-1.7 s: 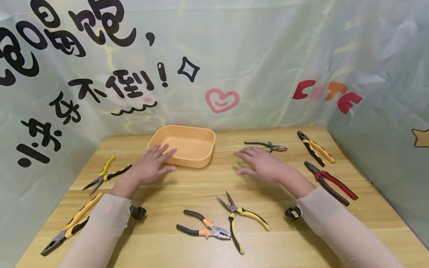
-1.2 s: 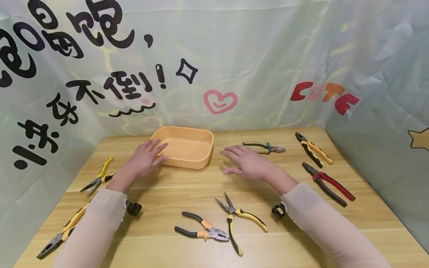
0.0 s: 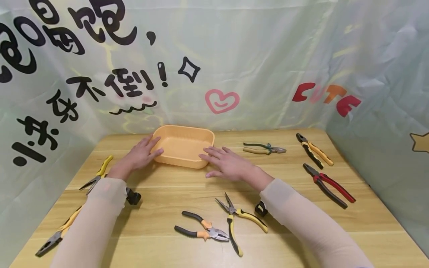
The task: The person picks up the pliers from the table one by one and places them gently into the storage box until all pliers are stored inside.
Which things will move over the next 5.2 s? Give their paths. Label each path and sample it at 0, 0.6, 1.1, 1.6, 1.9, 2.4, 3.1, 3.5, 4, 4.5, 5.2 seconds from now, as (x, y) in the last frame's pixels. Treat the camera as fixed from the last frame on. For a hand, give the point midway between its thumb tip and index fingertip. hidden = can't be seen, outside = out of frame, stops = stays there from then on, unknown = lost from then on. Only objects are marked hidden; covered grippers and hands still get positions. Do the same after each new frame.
orange plastic storage box: (182, 146) (182, 146) (182, 146) (184, 149) (186, 149) (189, 151) (194, 154) (197, 155) (202, 158) (207, 159) (209, 161)
left hand: (163, 143) (163, 146) (161, 145) (160, 145) (162, 146) (165, 149) (170, 153) (173, 156) (178, 158) (182, 160) (185, 162)
right hand: (206, 166) (208, 168) (208, 157) (208, 153) (211, 152) (214, 152) (222, 155) (226, 156) (231, 158) (236, 160) (240, 163)

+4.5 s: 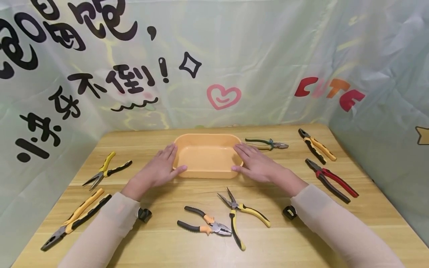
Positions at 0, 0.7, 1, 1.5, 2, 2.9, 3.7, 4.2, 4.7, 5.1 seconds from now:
orange plastic storage box: (208, 155) (211, 156) (213, 157) (215, 159) (217, 160) (221, 161) (221, 160) (223, 161) stops
right hand: (238, 156) (242, 159) (243, 160) (245, 162) (248, 162) (253, 164) (254, 161) (256, 162) unknown

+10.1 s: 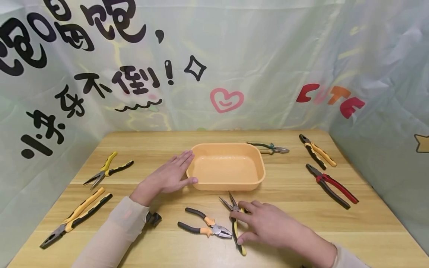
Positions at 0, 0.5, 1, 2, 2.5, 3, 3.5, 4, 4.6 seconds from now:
yellow and black needle-nose pliers: (237, 213) (237, 213) (240, 213) (243, 213) (245, 210) (248, 210) (248, 209) (246, 202) (246, 198)
right hand: (236, 228) (239, 225) (255, 212) (248, 219) (251, 216) (253, 214) (252, 211) (254, 205) (254, 200)

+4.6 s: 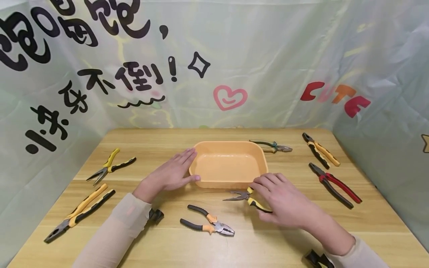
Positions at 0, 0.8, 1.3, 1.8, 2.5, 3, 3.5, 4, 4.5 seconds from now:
yellow and black needle-nose pliers: (249, 196) (247, 174) (244, 164) (241, 159) (235, 156) (227, 158) (223, 161) stops
right hand: (257, 199) (254, 177) (249, 167) (247, 162) (239, 157) (232, 160) (227, 161) (226, 164) (227, 166)

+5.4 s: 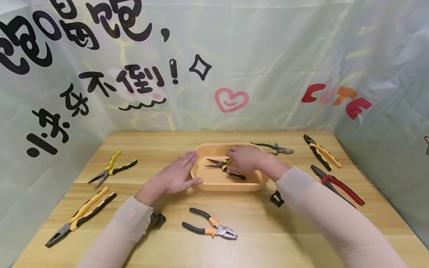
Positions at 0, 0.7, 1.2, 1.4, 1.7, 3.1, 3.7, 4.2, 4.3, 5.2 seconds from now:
right hand: (230, 163) (242, 156) (257, 153) (263, 152) (268, 151) (273, 144) unknown

